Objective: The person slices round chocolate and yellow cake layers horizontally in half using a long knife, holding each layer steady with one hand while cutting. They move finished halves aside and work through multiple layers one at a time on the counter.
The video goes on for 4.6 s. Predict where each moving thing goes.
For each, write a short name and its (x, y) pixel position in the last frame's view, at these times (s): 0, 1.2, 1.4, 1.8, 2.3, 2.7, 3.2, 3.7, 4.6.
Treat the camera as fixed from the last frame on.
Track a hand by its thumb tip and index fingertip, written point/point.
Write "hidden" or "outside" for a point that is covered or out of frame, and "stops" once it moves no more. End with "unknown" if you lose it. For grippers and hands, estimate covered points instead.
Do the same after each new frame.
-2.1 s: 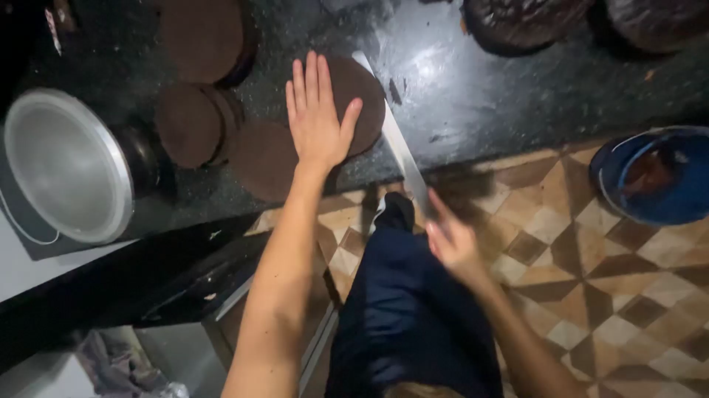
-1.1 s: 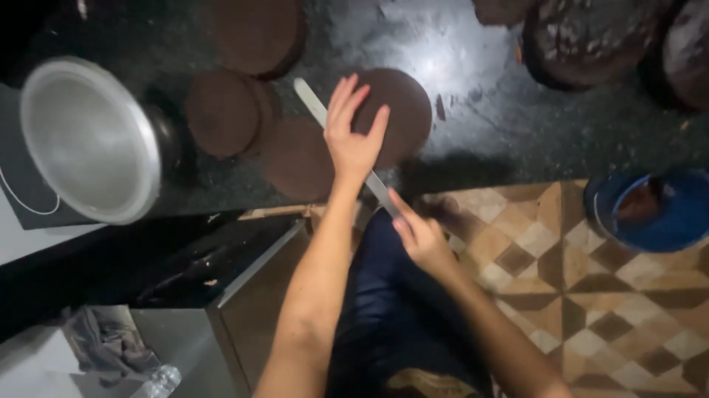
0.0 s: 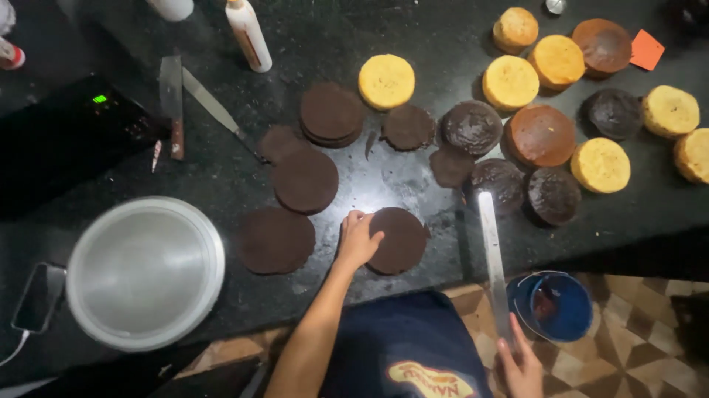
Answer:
long steel knife: (495, 271) (517, 326) (511, 339) (482, 285) (432, 270) (429, 279) (406, 286) (403, 288) (458, 260)
trimmed chocolate cake round: (397, 240) (365, 173) stops
chocolate cake round: (496, 186) (497, 187) (528, 175) (427, 245) (429, 259) (430, 255) (429, 252) (435, 255) (458, 248)
left hand: (381, 235)/(375, 213) (485, 199)/(453, 183) (514, 185)/(480, 160) (396, 240)/(368, 222) (414, 250)/(390, 222) (414, 249)/(393, 226) (413, 248)/(392, 225) (423, 238)/(403, 218) (416, 248)/(408, 224)
right hand: (498, 344)/(512, 317) (505, 393)/(521, 373) outside/(520, 393) (499, 357)/(503, 329) (447, 315)/(445, 286) (451, 337)/(447, 308) (427, 329)/(423, 300) (430, 331)/(424, 304) (471, 310)/(472, 283)

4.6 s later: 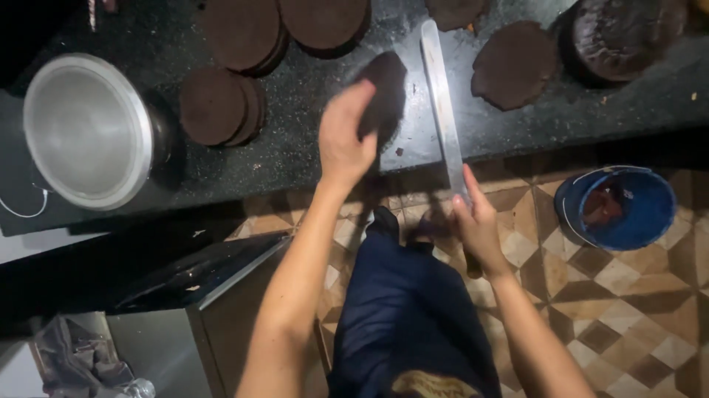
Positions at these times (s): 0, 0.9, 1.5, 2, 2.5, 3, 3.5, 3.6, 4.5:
long steel knife: (449, 138) (462, 150) (433, 129) (441, 122) (429, 108) (437, 147) (438, 130) (435, 131) (408, 143)
chocolate cake round: (374, 102) (369, 95) (371, 99) (385, 106) (386, 106) (384, 113) (375, 98) (374, 103) (371, 112)
left hand: (369, 115)/(349, 79) (361, 132)/(365, 93) (365, 91)/(328, 50) (397, 156)/(401, 118) (414, 111)/(405, 65) (374, 112)/(341, 94) (395, 159)/(397, 122) (390, 119)/(385, 90) (388, 101)/(360, 66)
right hand: (454, 200)/(464, 168) (470, 227)/(478, 184) (456, 194)/(454, 153) (452, 195)/(459, 158) (442, 185)/(443, 150) (453, 215)/(458, 179) (443, 190)/(452, 161) (438, 185)/(448, 156) (412, 193)/(421, 165)

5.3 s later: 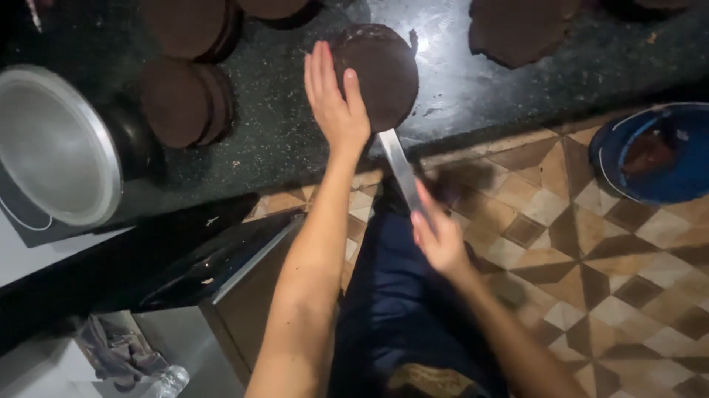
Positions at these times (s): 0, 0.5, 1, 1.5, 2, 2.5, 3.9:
long steel knife: (391, 147) (380, 159) (376, 156) (399, 206) (461, 122) (435, 99) (372, 171)
left hand: (350, 73)/(325, 44) (352, 72)/(323, 45) (358, 79)/(325, 47) (397, 123)/(367, 58) (263, 151)/(244, 147) (383, 74)/(344, 24) (361, 66)/(345, 46)
right hand: (414, 212)/(418, 178) (408, 227)/(411, 195) (405, 211)/(405, 176) (445, 259)/(441, 229) (475, 190)/(486, 157) (448, 171)/(460, 131) (402, 216)/(400, 183)

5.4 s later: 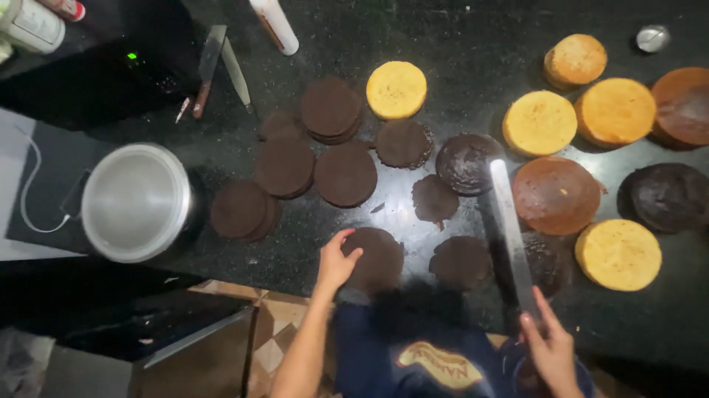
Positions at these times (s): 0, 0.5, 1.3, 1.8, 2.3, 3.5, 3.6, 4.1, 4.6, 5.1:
long steel knife: (516, 249) (542, 232) (542, 372) (507, 320) (411, 281) (385, 278) (377, 264) (410, 262) (433, 269) (411, 281)
chocolate cake round: (370, 260) (380, 266) (469, 56) (469, 56) hidden hidden hidden hidden hidden hidden
chocolate cake round: (470, 164) (470, 164) (467, 155) (399, 205) (375, 234) (384, 237) (382, 236) (379, 246) (384, 248) (375, 242)
glossy chocolate cake top: hidden hidden hidden hidden hidden hidden hidden (403, 248) (475, 231) (475, 231)
left hand: (363, 250)/(354, 228) (373, 261)/(354, 240) (485, 153)/(468, 128) (387, 206)/(372, 180) (368, 230)/(348, 209) (394, 246)/(378, 213) (393, 247)/(376, 213) (385, 246)/(365, 212) (381, 263)/(379, 239) (374, 250)/(351, 226)
right hand: (524, 315)/(538, 285) (546, 303)/(561, 275) outside (483, 391)/(509, 370) (415, 321)/(423, 295) (389, 332)/(398, 305) (382, 316)/(390, 289) (416, 312)/(424, 294) (430, 317)/(441, 293) (412, 323)/(420, 297)

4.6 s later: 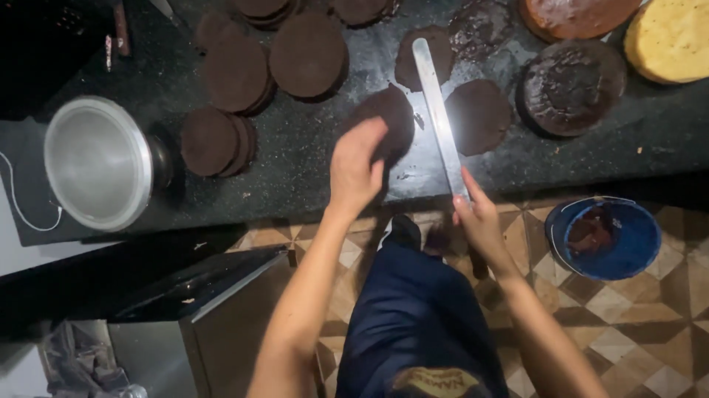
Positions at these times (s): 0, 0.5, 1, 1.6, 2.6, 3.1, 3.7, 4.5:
long steel knife: (448, 146) (425, 167) (434, 147) (419, 184) (400, 190) (386, 211) (395, 216) (426, 152)
left hand: (380, 151)/(368, 121) (369, 141)/(335, 122) (393, 136)/(384, 107) (390, 133)/(363, 101) (369, 127)/(343, 104) (371, 133)/(343, 114) (354, 146)/(346, 132) (387, 135)/(364, 96)
right hand: (456, 199)/(464, 170) (437, 211)/(439, 181) (439, 200)/(446, 171) (427, 253)/(434, 225) (421, 245)/(421, 213) (412, 266)/(411, 239) (438, 270)/(431, 240) (440, 208)/(445, 178)

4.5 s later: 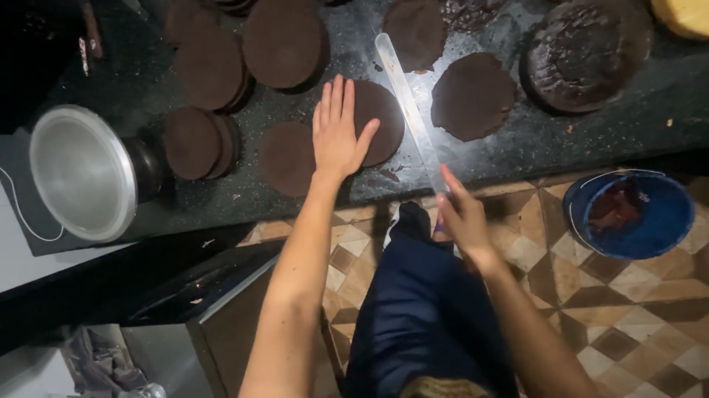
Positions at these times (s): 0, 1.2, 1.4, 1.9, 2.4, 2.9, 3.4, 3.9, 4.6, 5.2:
long steel knife: (421, 138) (401, 146) (398, 169) (385, 194) (381, 202) (526, 148) (559, 96) outside outside outside
ragged chocolate cake top: (473, 96) (473, 96) (473, 96) (473, 96) (473, 96) (473, 96) (473, 96) (473, 96) (473, 96) (481, 131)
chocolate cake round: (364, 124) (361, 126) (364, 128) (365, 127) (363, 126) (369, 129) (366, 134) (392, 83) outside outside
thin chocolate cake slice: (291, 158) (291, 158) (291, 158) (291, 158) (291, 158) (314, 161) hidden hidden hidden hidden
left hand: (376, 122)/(347, 81) (374, 122)/(345, 86) (371, 118)/(342, 82) (368, 116)/(341, 86) (343, 118)/(325, 100) (313, 165)/(297, 157) (352, 130)/(323, 100) (385, 70)/(377, 47) outside (480, 130)/(459, 85)
right hand: (439, 199)/(444, 166) (417, 198)/(420, 165) (418, 224)/(419, 193) (409, 247)/(410, 217) (427, 264)/(423, 234) (550, 245)/(560, 205) (567, 189)/(591, 151) (673, 69)/(691, 22) outside (703, 120)/outside

